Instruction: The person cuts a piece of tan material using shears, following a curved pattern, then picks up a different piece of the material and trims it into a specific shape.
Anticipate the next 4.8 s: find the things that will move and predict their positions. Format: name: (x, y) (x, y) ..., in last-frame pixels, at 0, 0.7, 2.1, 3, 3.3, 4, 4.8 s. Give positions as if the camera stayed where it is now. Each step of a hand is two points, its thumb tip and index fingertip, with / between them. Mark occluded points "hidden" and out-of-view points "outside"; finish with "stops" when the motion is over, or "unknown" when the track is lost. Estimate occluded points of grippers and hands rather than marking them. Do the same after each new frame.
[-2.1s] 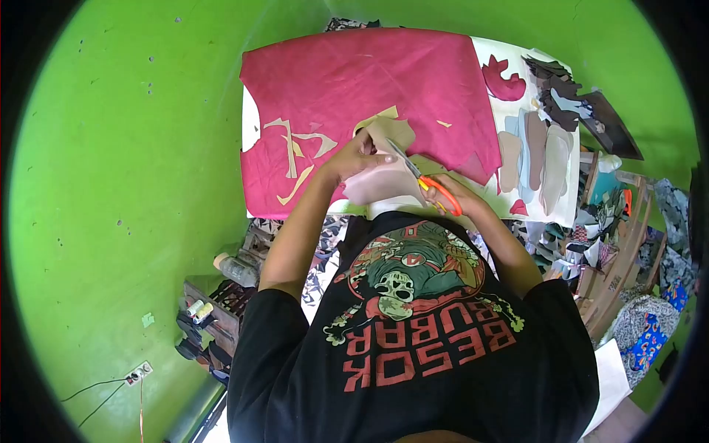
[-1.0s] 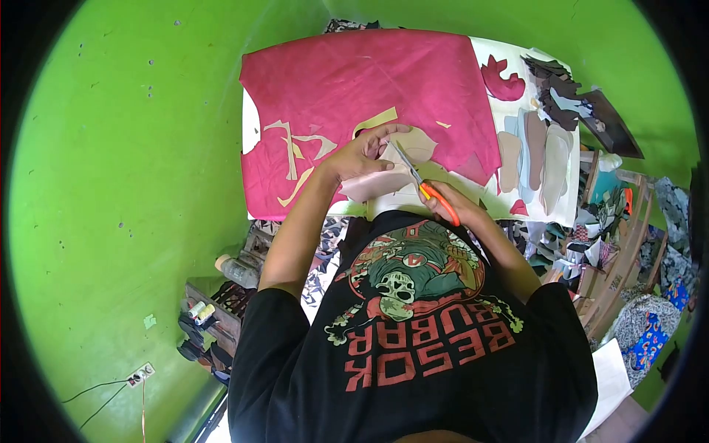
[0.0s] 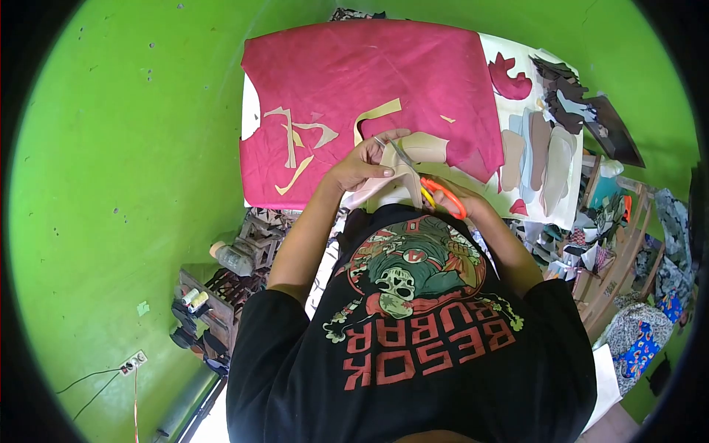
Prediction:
large tan leather piece: (397, 173) (401, 182) (404, 170) (407, 181) (410, 184) (407, 184) (394, 182)
left hand: (394, 176)/(408, 135) (395, 189)/(413, 152) (397, 179)/(410, 130) (408, 189)/(429, 143) (410, 192)/(430, 151) (401, 189)/(422, 155) (396, 178)/(410, 138)
right hand: (426, 192)/(419, 200) (424, 199)/(417, 200) (443, 199)/(446, 198) (432, 210)/(423, 201) (424, 199)/(415, 187) (445, 192)/(409, 180) (442, 181)/(422, 198)

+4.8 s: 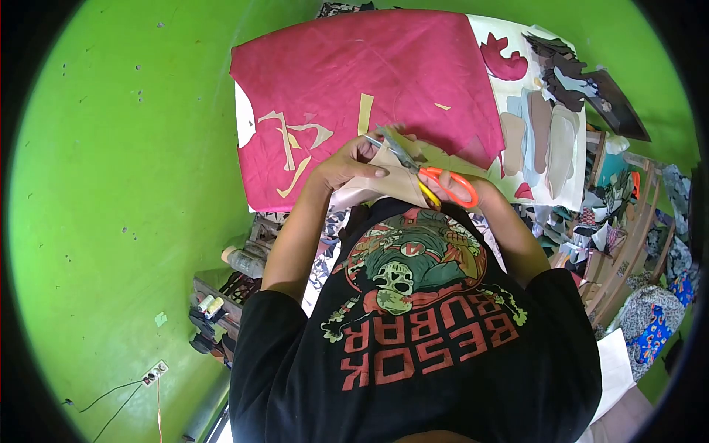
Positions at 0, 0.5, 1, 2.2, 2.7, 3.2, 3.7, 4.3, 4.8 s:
orange-handled shears: (418, 171) (423, 156) (429, 159) (450, 183) (451, 181) (446, 187) (452, 187) (444, 184) (470, 156)
large tan leather piece: (388, 181) (390, 165) (387, 165) (423, 194) (424, 185) (435, 201) (441, 206) (430, 205) (384, 178)
left hand: (388, 177)/(400, 133) (391, 143)/(388, 139) (391, 136)/(389, 141) (412, 183)/(433, 152) (419, 180)/(434, 143) (427, 194)/(442, 157) (435, 189)/(446, 153) (426, 196)/(443, 166) (389, 158)/(395, 115)
right hand: (436, 175)/(420, 192) (420, 174)/(432, 177) (428, 179)/(444, 177) (451, 204)/(461, 201) (455, 188)/(457, 197) (457, 202)/(435, 199) (467, 205)/(436, 190) (459, 203)/(438, 201) (436, 180)/(454, 170)

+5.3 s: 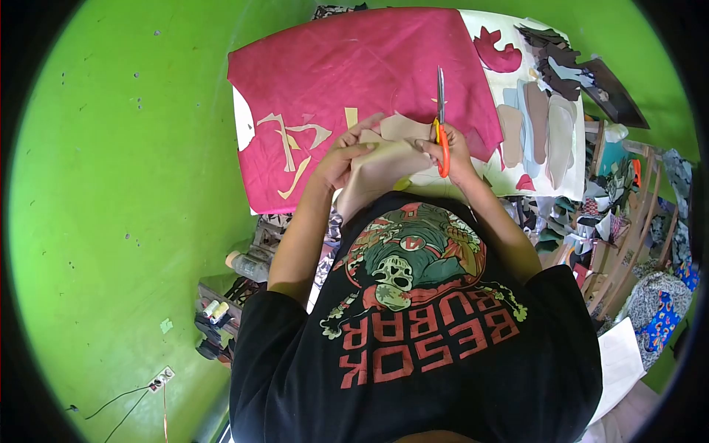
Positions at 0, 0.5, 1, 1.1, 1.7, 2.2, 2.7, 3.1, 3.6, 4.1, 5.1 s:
orange-handled shears: (441, 125) (455, 124) (458, 129) (458, 129) (468, 133) (476, 142) (475, 141) (475, 143) (481, 140) (492, 144) (504, 153)
large tan leather piece: (374, 166) (311, 108) (381, 133) (386, 151) (342, 126) (330, 115) (330, 104) (316, 99) stops
small tan leather piece: (405, 130) (425, 134) (428, 143) (431, 144) (438, 149) (446, 153) (445, 153) (447, 153) (451, 153) (462, 153) (474, 164)
yellowish leather offcut with long strip: (351, 116) (351, 116) (344, 97) (365, 99) stops
left hand: (375, 151)/(383, 120) (281, 74)/(268, 47) (372, 136)/(375, 100) (376, 142)/(384, 120) (306, 114)/(306, 111) (301, 100)/(288, 95) (356, 150)/(360, 122) (365, 159)/(369, 155) (263, 390)/(303, 383) (312, 384)/(320, 372) (396, 415)/(409, 400)
right hand: (416, 146)/(431, 141) (434, 135)/(444, 136) (437, 141)/(448, 144) (439, 141)/(446, 141) (449, 144)/(456, 146) (458, 150)/(463, 152) (456, 150)/(463, 153) (458, 156)/(462, 154) (465, 151)/(469, 153) (475, 151)/(481, 154) (487, 161)/(491, 162)

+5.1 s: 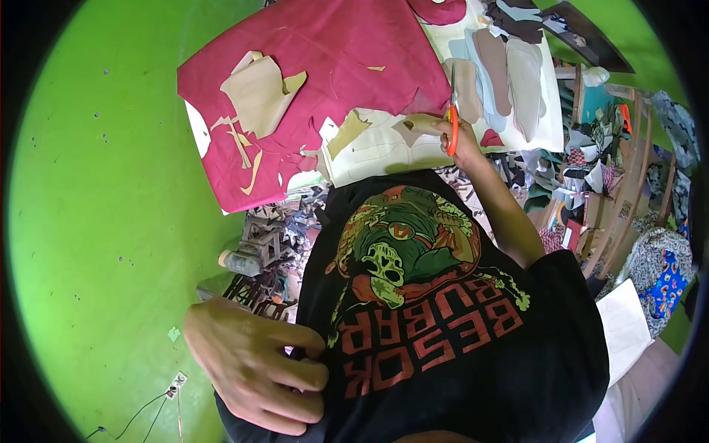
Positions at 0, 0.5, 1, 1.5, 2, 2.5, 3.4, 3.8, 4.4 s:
orange-handled shears: (453, 110) (453, 109) (442, 108) (433, 109) (429, 113) (430, 118) (403, 103) (364, 122) (365, 159)
small tan leather piece: (420, 127) (417, 123) (404, 126) (397, 122) (393, 125) (392, 131) (362, 118) (339, 119) (297, 114)
left hand: (287, 404)/(286, 392) (263, 378)/(258, 373) (237, 378)/(225, 372) (179, 351)/(175, 336) (167, 337)/(165, 335) (135, 304)/(138, 299) (317, 160)/(323, 150) (335, 135)/(348, 122) (300, 123)/(295, 97)
right hand: (434, 122)/(439, 122) (433, 120)/(438, 121) (420, 124)/(424, 123) (410, 121)/(415, 121) (405, 128)/(413, 129) (405, 131)/(412, 131) (380, 119)/(388, 118) (346, 147)/(358, 140) (349, 177)/(367, 172)

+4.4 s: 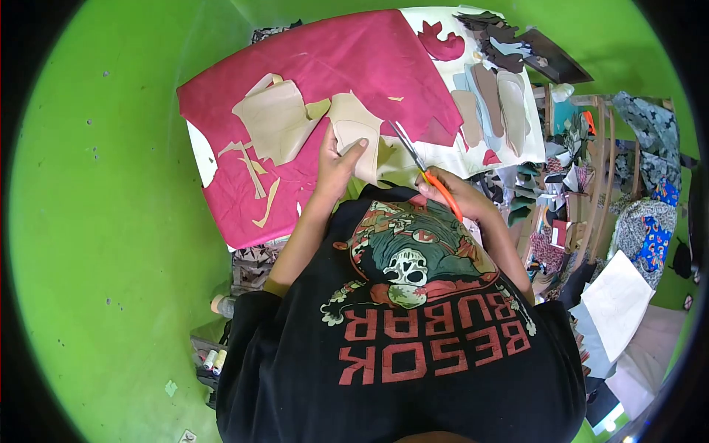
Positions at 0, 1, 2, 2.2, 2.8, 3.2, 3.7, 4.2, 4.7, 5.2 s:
orange-handled shears: (425, 173) (432, 178) (419, 188) (423, 189) (420, 184) (415, 183) (414, 183) (413, 181) stops
small tan leather piece: (357, 131) (370, 138) (370, 150) (375, 152) (374, 146) (371, 148) stops
left hand: (364, 139)/(351, 115) (378, 156)/(375, 138) (381, 158)/(372, 135) (386, 163)/(377, 135) (392, 159)/(379, 133) (390, 159)/(376, 134) (389, 158)/(374, 134) (389, 160)/(372, 133) (391, 160)/(374, 133) (389, 156)/(366, 128)
right hand: (418, 188)/(421, 187) (425, 196)/(423, 191) (412, 206)/(415, 203) (419, 203)/(417, 203) (417, 199)/(417, 200) (414, 195)/(409, 199) (413, 196)/(412, 202) (413, 193)/(414, 203) (412, 192)/(412, 203) (409, 191)/(411, 198)

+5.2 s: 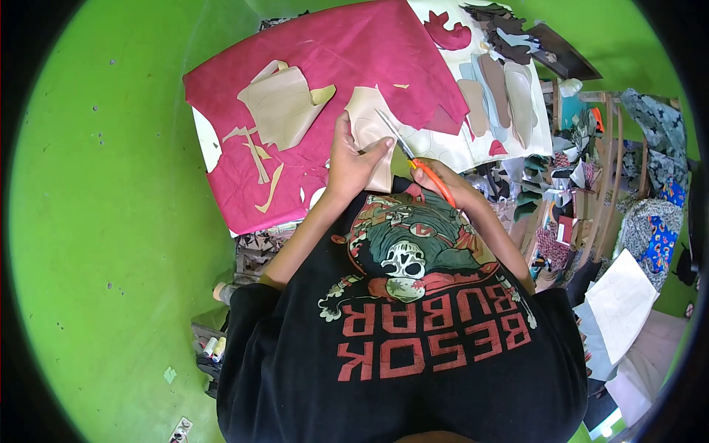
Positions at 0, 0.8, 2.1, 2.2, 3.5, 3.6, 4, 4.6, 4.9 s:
orange-handled shears: (413, 161) (412, 162) (410, 165) (410, 163) (420, 175) (421, 175) (424, 174) (421, 181) (415, 177)
small tan leather piece: (370, 128) (371, 129) (370, 134) (372, 134) (393, 147) (394, 147) (396, 144) (394, 150) (391, 147)
left hand: (391, 138)/(368, 110) (379, 135)/(381, 130) (385, 149)/(385, 142) (377, 140)/(376, 134) (406, 159)/(394, 131) (407, 158)/(395, 128) (410, 158)/(397, 119) (406, 169)/(387, 122) (401, 167)/(384, 119)
right hand: (410, 173)/(414, 182) (411, 173)/(411, 179) (412, 180)/(413, 184) (412, 178)/(412, 182) (423, 188)/(421, 196) (425, 186)/(422, 194) (425, 188)/(424, 194) (426, 191)/(422, 199) (421, 188)/(413, 194)

